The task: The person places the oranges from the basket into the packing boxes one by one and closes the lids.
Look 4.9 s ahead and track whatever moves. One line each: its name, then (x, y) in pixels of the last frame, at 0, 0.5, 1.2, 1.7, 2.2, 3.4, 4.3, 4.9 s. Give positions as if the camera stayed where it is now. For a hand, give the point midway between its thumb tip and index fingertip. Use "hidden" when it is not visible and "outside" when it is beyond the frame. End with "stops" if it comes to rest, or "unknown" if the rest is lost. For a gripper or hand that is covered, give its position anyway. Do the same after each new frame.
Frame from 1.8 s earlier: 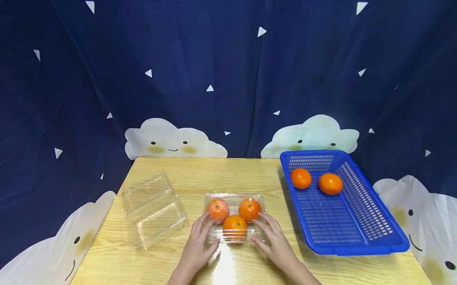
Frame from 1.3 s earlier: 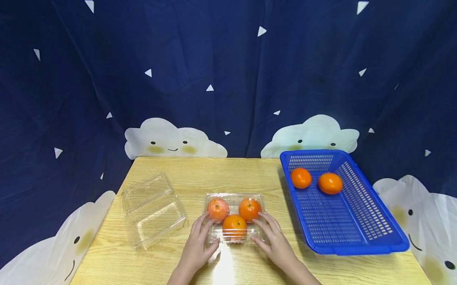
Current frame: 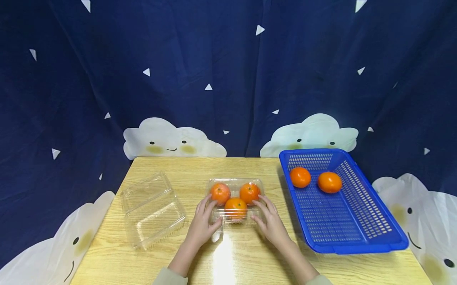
clear plastic box packed with three oranges: (235, 200) (235, 192) (236, 181) (237, 175) (237, 171) stops
left hand: (222, 210) (223, 200) (224, 189) (225, 182) (225, 178) (226, 173) (222, 173) (222, 186)
right hand: (255, 209) (254, 200) (255, 187) (255, 180) (254, 176) (254, 171) (255, 173) (246, 183)

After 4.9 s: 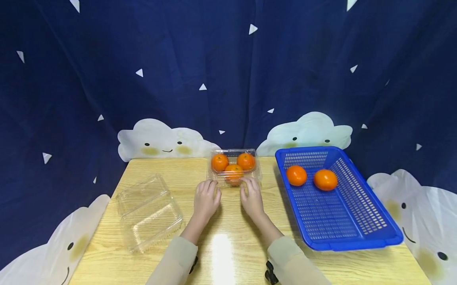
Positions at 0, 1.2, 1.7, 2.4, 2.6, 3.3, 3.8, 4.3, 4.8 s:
open clear plastic clamshell box: (147, 212) (147, 212) (147, 212) (147, 212) (147, 213) (150, 213) (154, 213) (160, 214) (167, 213)
left hand: (219, 186) (140, 214) (127, 229) (129, 238) (130, 239) (133, 240) (136, 240) (141, 239) (146, 239)
right hand: (243, 183) (208, 198) (196, 204) (184, 214) (183, 216) (185, 221) (189, 222) (194, 223) (198, 225)

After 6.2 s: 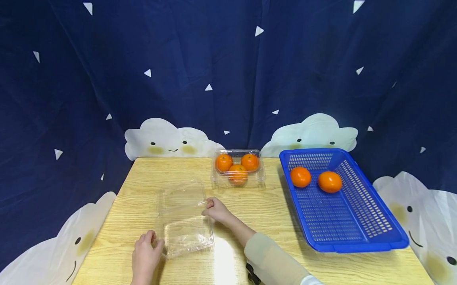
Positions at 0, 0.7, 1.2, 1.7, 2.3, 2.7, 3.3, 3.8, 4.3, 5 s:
open clear plastic clamshell box: (186, 218) (187, 218) (190, 216) (196, 214) (204, 211) (211, 210) (219, 207) (225, 206) (230, 205) (235, 203)
left hand: (162, 239) (164, 240) (167, 239) (173, 236) (182, 232) (190, 231) (196, 229) (201, 225) (206, 218) (212, 217)
right hand: (206, 206) (208, 203) (211, 202) (218, 201) (227, 199) (234, 198) (241, 196) (247, 196) (252, 194) (258, 193)

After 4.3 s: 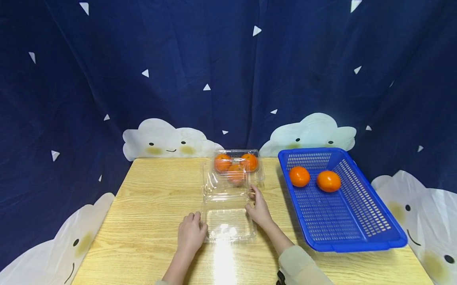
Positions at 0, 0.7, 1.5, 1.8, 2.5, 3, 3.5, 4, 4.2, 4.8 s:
left hand: (205, 218) (211, 217) (215, 215) stops
right hand: (251, 194) (257, 193) (260, 192) (260, 192) (260, 195) (275, 186) (297, 179) (304, 174) (303, 173) (301, 169)

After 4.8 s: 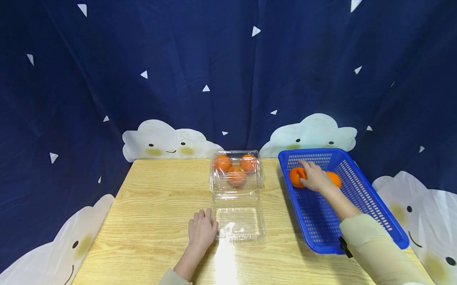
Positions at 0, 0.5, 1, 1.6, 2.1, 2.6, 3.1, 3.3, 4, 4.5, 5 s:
orange: (299, 177) (299, 177) (297, 177) (296, 177) (296, 177) (295, 177) (295, 172) (295, 170) (296, 165) (293, 163) (284, 162)
right hand: (301, 170) (298, 172) (294, 173) (295, 174) (294, 176) (294, 176) (294, 172) (295, 170) (296, 165) (293, 163) (284, 162)

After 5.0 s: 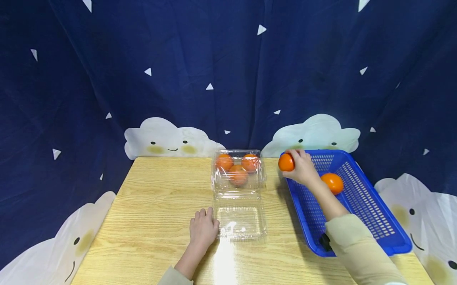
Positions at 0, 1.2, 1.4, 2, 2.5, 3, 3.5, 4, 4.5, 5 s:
orange: (287, 162) (256, 181) (251, 184) (240, 195) (232, 203) (227, 208) (225, 210) stops
right hand: (286, 162) (254, 181) (249, 184) (238, 195) (230, 204) (226, 208) (224, 211) stops

